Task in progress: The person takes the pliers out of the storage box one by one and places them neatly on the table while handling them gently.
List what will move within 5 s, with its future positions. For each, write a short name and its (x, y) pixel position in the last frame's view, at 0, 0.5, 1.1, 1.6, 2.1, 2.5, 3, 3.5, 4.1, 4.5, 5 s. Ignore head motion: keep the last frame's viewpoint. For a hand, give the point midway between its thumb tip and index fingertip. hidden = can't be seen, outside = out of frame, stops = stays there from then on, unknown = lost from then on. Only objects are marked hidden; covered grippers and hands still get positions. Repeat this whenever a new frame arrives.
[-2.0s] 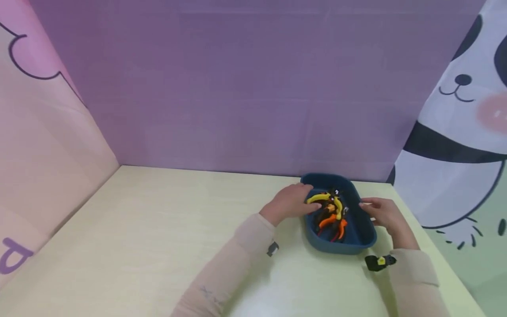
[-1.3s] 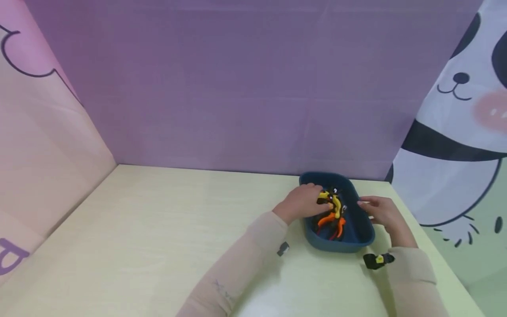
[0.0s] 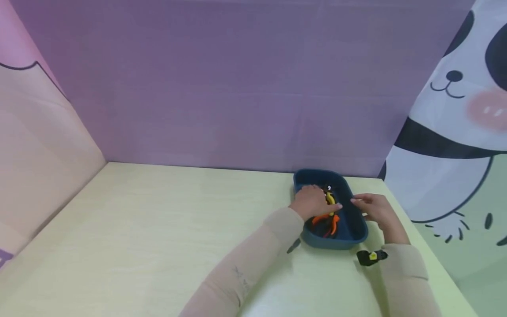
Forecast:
yellow-handled needle-nose pliers: (329, 197) (329, 197) (330, 198) (331, 199) (331, 199) (331, 199) (330, 197) (330, 188) (326, 180) (313, 175) (294, 175)
left hand: (330, 199) (330, 202) (330, 202) (331, 204) (332, 206) (331, 207) (331, 208) (333, 203) (330, 194) (317, 190) (299, 189)

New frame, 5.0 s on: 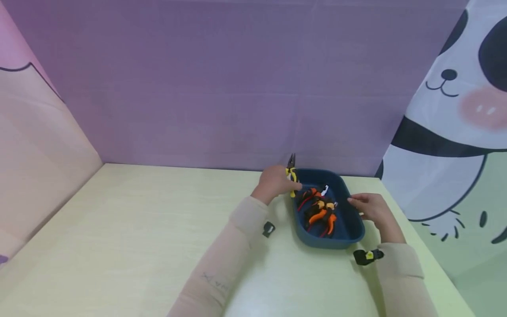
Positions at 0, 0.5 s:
yellow-handled needle-nose pliers: (291, 173) (279, 177)
left hand: (295, 187) (284, 187)

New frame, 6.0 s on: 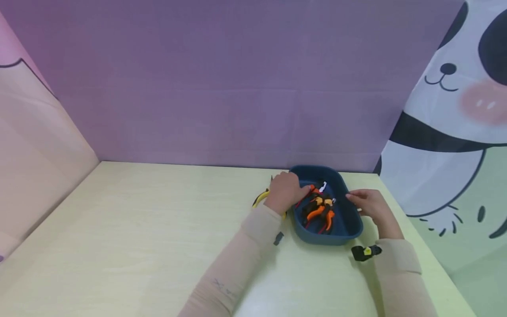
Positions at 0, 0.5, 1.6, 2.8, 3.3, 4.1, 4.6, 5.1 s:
black and light-orange cutting pliers: (319, 202) (319, 202) (319, 202) (327, 203) (327, 204) (327, 201) (323, 193) (302, 184)
left hand: (303, 191) (320, 198) (327, 210) (328, 210) (327, 209) (326, 209) (321, 204) (300, 198)

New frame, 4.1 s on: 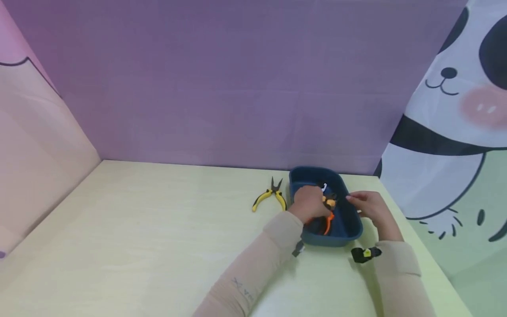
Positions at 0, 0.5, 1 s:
black and light-orange cutting pliers: (328, 202) (323, 194) (303, 184)
left hand: (326, 210) (321, 205) (301, 199)

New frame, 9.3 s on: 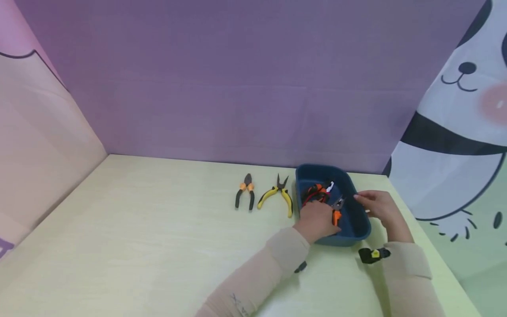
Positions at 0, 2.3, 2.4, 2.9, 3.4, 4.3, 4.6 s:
orange-handled pliers: (335, 214) (336, 213) (336, 212) (336, 210) (335, 202) (318, 189) (308, 187)
left hand: (334, 224) (335, 224) (335, 224) (336, 221) (333, 213) (318, 207) (307, 205)

